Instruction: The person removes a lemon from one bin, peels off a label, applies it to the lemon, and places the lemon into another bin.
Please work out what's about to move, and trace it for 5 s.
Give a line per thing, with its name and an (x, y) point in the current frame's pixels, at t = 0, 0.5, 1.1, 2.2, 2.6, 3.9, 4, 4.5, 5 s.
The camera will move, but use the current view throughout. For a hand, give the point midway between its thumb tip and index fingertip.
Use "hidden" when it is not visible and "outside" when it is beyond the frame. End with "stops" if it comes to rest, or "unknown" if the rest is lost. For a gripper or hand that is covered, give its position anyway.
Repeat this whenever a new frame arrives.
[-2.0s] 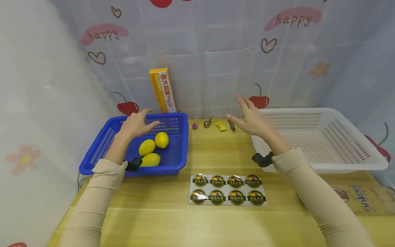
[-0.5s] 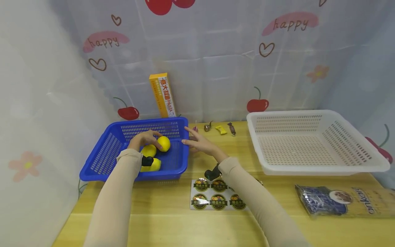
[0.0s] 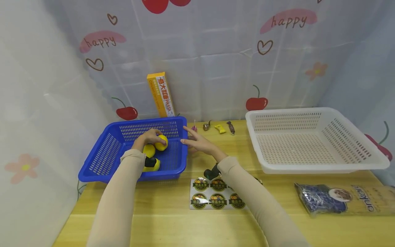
yellow lemon: (161, 143) (156, 132) (159, 127) (212, 150) (218, 156) (219, 151) stops
left hand: (166, 139) (162, 128) (164, 121) (218, 149) (224, 156) (223, 149) (223, 148) (219, 166) (208, 177)
right hand: (184, 133) (186, 133) (210, 140) (234, 161) (235, 175) (235, 184) (235, 185) (236, 184) (230, 178)

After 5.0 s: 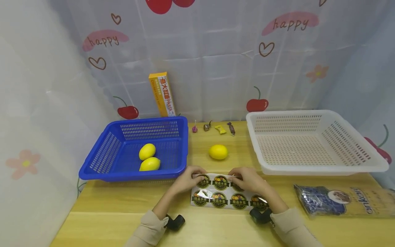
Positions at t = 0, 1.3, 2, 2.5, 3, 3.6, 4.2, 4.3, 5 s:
yellow lemon: (218, 152) (218, 152) (218, 152) (218, 152) (221, 152) (223, 146) (222, 145) (222, 144) (219, 140)
round black and gold label: (203, 181) (208, 179) (210, 168) (213, 153) (214, 149) (220, 146) (222, 144) (222, 144) (220, 140)
left hand: (208, 176) (207, 176) (209, 165) (211, 149) (212, 145) (219, 141) (222, 139) (222, 138) (216, 138)
right hand: (230, 178) (223, 176) (233, 149) (233, 140) (227, 140) (227, 135) (228, 132) (227, 132) (220, 133)

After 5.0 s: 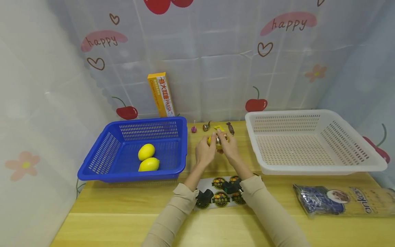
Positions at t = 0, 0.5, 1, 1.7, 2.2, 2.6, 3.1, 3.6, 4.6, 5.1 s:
yellow lemon: (218, 141) (218, 141) (220, 141) (239, 123) (270, 106) (282, 107) (274, 122) (263, 133) stops
round black and gold label: (219, 140) (218, 140) (218, 141) (242, 121) (274, 102) (285, 104) (275, 118) (261, 130) stops
left hand: (216, 138) (215, 137) (214, 139) (224, 129) (252, 132) (258, 135) (258, 135) (258, 135) (258, 135) (243, 129)
right hand: (219, 134) (223, 134) (220, 132) (245, 113) (277, 97) (287, 99) (275, 115) (263, 127) (271, 128) (266, 107)

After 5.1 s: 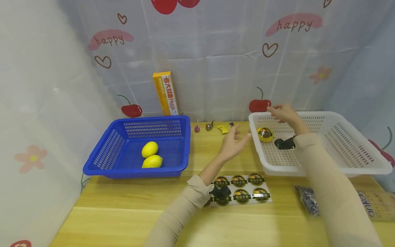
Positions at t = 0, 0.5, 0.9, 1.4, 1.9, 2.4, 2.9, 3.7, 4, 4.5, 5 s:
yellow lemon: (150, 150) (150, 150) (150, 150) (150, 150) (150, 150) (151, 149) (150, 146) (163, 124) (176, 126) (199, 135) (216, 148)
left hand: (247, 129) (189, 114) (155, 111) (145, 120) (151, 133) (157, 142) (157, 143) (167, 119) (180, 121) (200, 130) (219, 145)
right hand: (270, 108) (238, 102) (210, 107) (191, 122) (188, 127) (188, 128) (188, 128) (198, 128) (206, 129) (225, 137) (231, 160)

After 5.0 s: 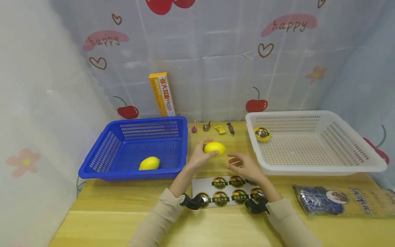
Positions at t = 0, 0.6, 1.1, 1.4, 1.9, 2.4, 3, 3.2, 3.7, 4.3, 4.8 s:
round black and gold label: (220, 183) (220, 183) (220, 183) (220, 183) (220, 183) (220, 183) (220, 183) (220, 183) (220, 179) (221, 177) (219, 162)
left hand: (217, 146) (218, 151) (220, 152) (219, 151) (216, 150) (218, 149) (219, 149) (224, 161) (222, 175) (218, 175) (215, 160)
right hand: (229, 161) (229, 177) (229, 180) (229, 180) (230, 181) (229, 182) (230, 182) (230, 180) (229, 175) (230, 176) (232, 161)

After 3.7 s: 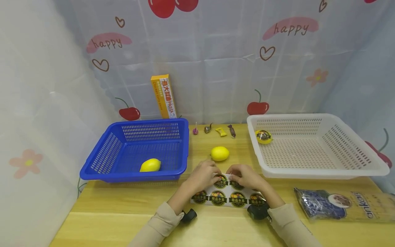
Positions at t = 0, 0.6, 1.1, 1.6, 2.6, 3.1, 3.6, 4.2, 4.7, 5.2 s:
yellow lemon: (220, 154) (220, 154) (220, 154) (220, 154) (222, 153) (222, 146) (222, 146) (221, 147) (219, 146) (218, 145)
round black and gold label: (221, 181) (222, 179) (220, 164) (214, 153) (214, 148) (218, 142) (220, 144) (222, 147) (220, 146) (219, 144)
left hand: (223, 177) (219, 177) (216, 162) (210, 153) (210, 149) (214, 141) (217, 140) (220, 141) (215, 139) (216, 140)
right hand: (230, 177) (231, 178) (233, 163) (228, 143) (223, 148) (228, 133) (224, 133) (224, 134) (220, 136) (220, 140)

